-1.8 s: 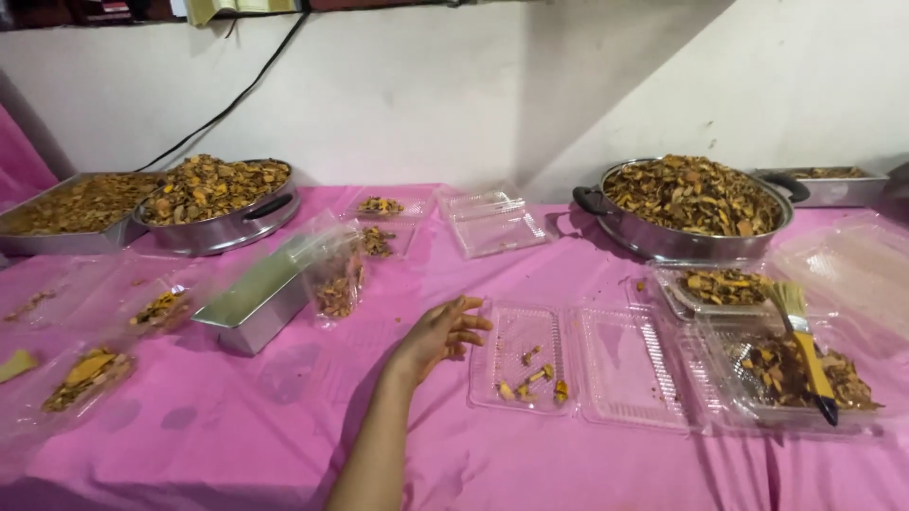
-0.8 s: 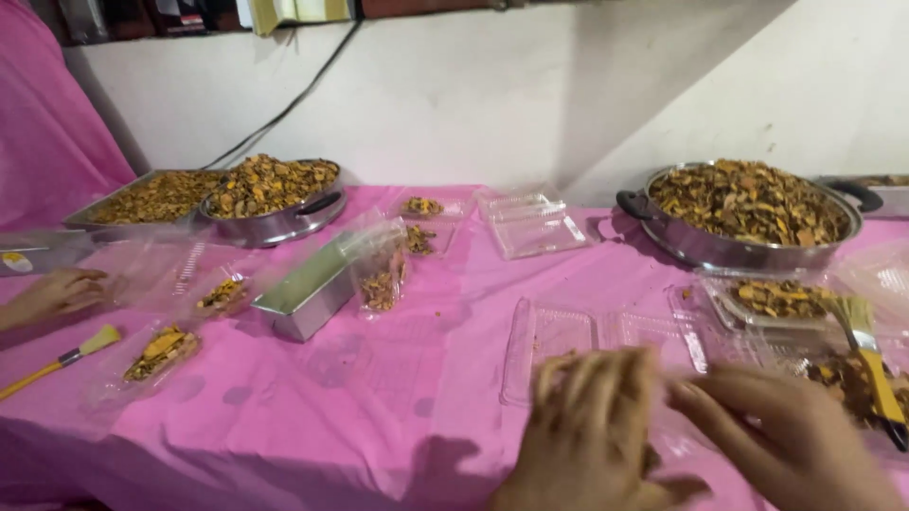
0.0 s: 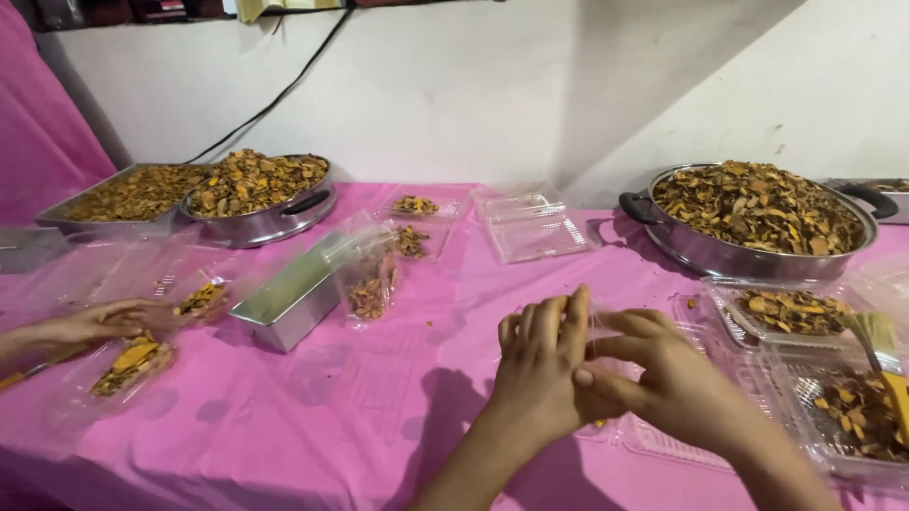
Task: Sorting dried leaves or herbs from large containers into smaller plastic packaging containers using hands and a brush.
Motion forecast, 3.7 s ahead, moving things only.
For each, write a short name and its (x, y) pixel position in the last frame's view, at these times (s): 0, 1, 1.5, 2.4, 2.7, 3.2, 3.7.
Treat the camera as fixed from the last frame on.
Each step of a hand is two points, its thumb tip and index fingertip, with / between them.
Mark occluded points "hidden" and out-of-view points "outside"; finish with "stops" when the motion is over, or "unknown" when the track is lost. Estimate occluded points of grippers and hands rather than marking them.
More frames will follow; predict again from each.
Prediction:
small clear zip bag of dried slices: (596, 348) (521, 375) (525, 375) (519, 375) (531, 346) (521, 359) (527, 369)
left hand: (632, 400)/(580, 291) (561, 347)/(528, 323) (558, 352)/(520, 361) (556, 366)/(528, 349) (551, 377)/(542, 320) (542, 361)/(528, 325) (546, 359)/(540, 346)
right hand: (596, 372)/(579, 367) (564, 414)/(556, 415) (585, 423)/(586, 424) (596, 401)/(595, 402) (573, 325)/(569, 308) (594, 343)/(582, 330) (580, 403)/(586, 401)

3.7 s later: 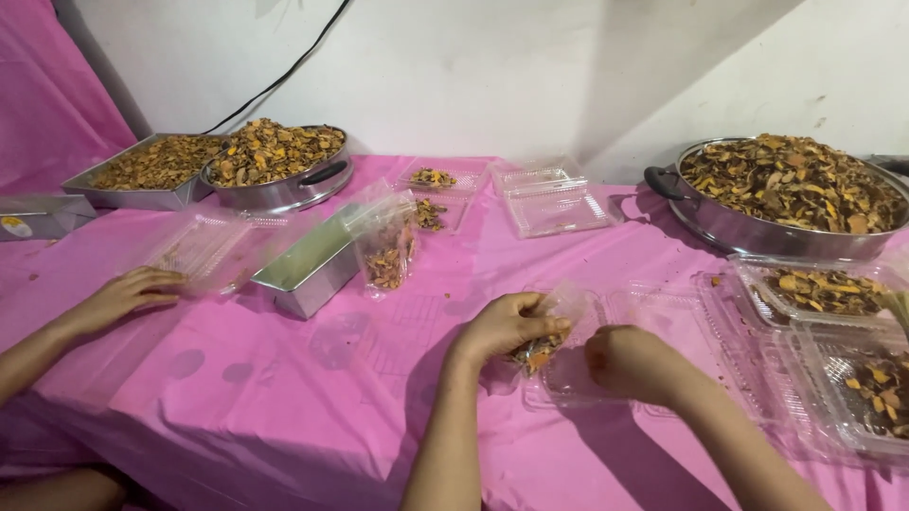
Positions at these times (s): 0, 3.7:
left hand: (563, 331)/(556, 318) (29, 351)/(33, 351)

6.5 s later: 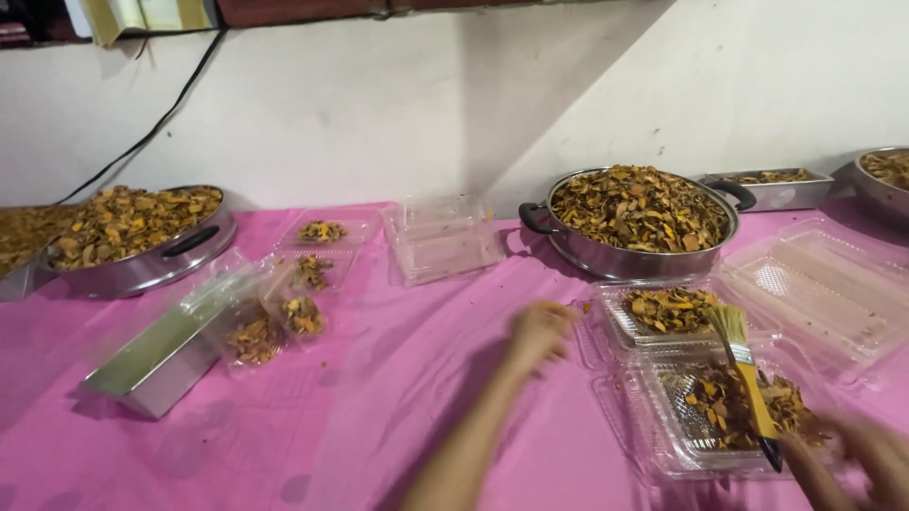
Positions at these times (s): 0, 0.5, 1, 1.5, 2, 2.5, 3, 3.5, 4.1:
clear plastic clamshell container: (440, 237) (440, 237) (440, 237) (440, 237) (440, 237) (440, 237) (440, 237) (442, 232) (392, 315)
yellow-handled brush with black tip: (748, 383) (789, 361) (738, 349) (687, 336) (505, 354) (588, 280) (630, 287) (617, 295) (604, 302)
clear clamshell container of dried slices: (696, 358) (697, 350) (673, 343) (516, 389) (505, 400) (519, 400) (566, 383) stops
left hand: (572, 309)/(563, 321) (636, 332)/(636, 344) (590, 323)/(599, 328) (444, 368)/(455, 373) (425, 371)/(400, 351) (435, 358)/(425, 343) (488, 330)/(473, 331) (433, 267)/(437, 277) (372, 375)/(382, 365)
right hand: (760, 427)/(783, 391) (777, 361)/(784, 348) unknown

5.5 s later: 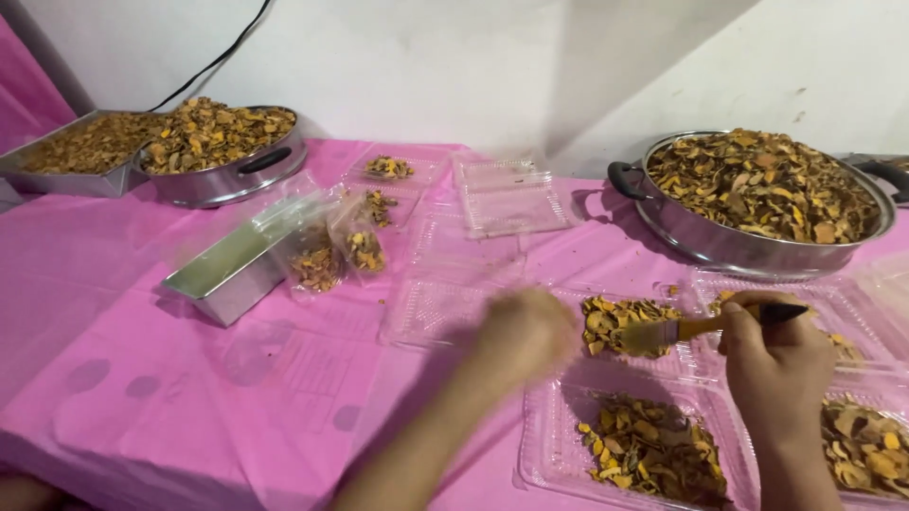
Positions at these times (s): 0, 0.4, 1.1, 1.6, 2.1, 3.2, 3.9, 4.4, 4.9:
yellow-handled brush with black tip: (703, 325) (703, 328) (670, 417) (746, 446) (814, 483) (682, 457) (732, 461) (747, 469) (772, 456)
left hand: (570, 347)/(553, 359) (591, 409)/(577, 409) (594, 347)/(594, 366) (500, 299)/(496, 301) (611, 456)/(613, 409) (603, 379)/(620, 367) (515, 310)/(534, 300) (629, 465)/(630, 415) (614, 397)/(628, 388)
right hand: (731, 309)/(721, 307) (736, 311)/(727, 310) (734, 449)/(719, 438) (818, 469)/(796, 460) outside (746, 492)/(726, 481) (781, 484)/(767, 471) (782, 485)/(783, 471) (833, 505)/(807, 493)

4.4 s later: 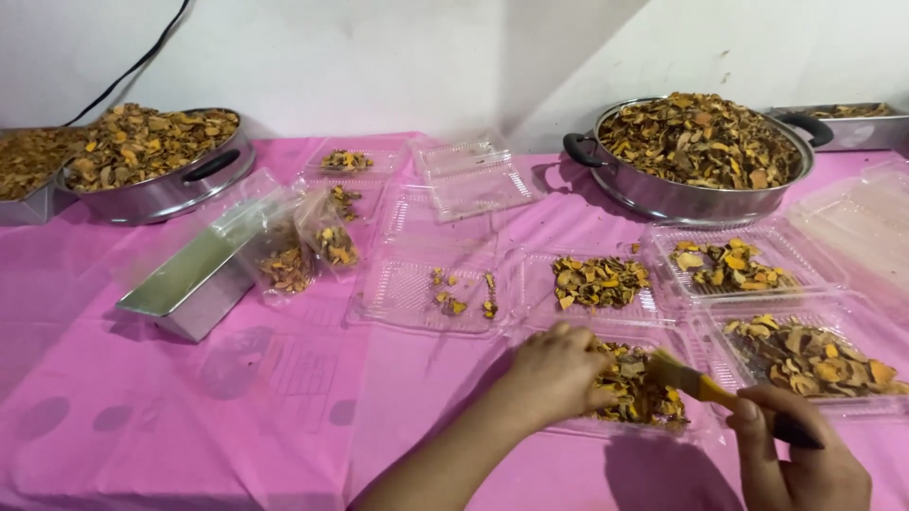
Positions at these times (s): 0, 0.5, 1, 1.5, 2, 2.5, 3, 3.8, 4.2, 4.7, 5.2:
yellow-handled brush with black tip: (717, 395) (737, 376) (688, 399) (653, 396) (737, 395) (728, 392) (669, 383) (711, 395) (736, 389) (746, 399) (723, 397)
left hand: (615, 410)/(610, 365) (594, 351)/(605, 341) (591, 331)/(593, 318) (567, 315)/(573, 309) (540, 344)/(537, 322) (577, 380)/(586, 368) (575, 344)/(590, 343) (503, 367)/(509, 385) (541, 502)/(530, 487) (583, 375)/(589, 357) (589, 375)/(591, 347)
right hand: (748, 402)/(747, 390) (792, 408)/(770, 402) (745, 411)/(725, 400) (697, 402)/(688, 391) (794, 404)/(786, 397) (777, 399)/(773, 389) (709, 411)/(699, 395) (757, 402)/(750, 394) (788, 396)/(778, 393) (788, 402)/(781, 398) (762, 402)/(762, 397)

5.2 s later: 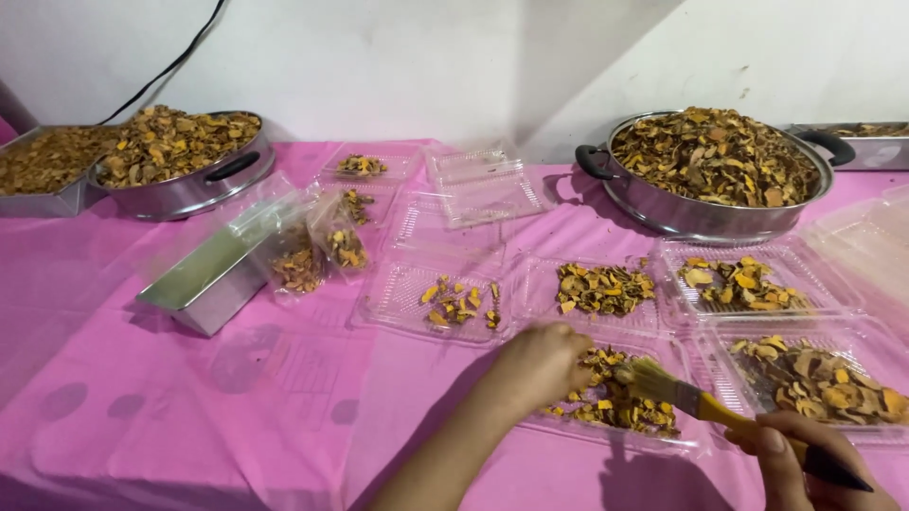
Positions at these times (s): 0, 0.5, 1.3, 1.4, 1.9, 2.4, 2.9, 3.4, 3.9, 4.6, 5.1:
yellow-handled brush with black tip: (724, 414) (727, 402) (721, 404) (721, 405) (724, 404) (662, 393) (732, 398) (721, 390) (684, 395) (714, 402) (733, 402)
left hand: (591, 385)/(595, 357) (592, 343)/(600, 338) (485, 303)/(482, 290) (533, 353)/(523, 330) (545, 386)/(550, 398) (577, 331)/(584, 328) (572, 342)/(571, 324) (586, 347)/(594, 351) (578, 329)/(580, 283) (606, 386)/(603, 343) (593, 358)/(603, 357)
right hand: (764, 421)/(765, 416) (782, 423)/(779, 413) (762, 416)/(759, 404) (764, 418)/(759, 407) (769, 419)/(765, 407) (705, 423)/(702, 408) (773, 410)/(768, 401) (757, 410)/(750, 402) (718, 413)/(709, 399) (730, 415)/(729, 402) (772, 417)/(769, 401)

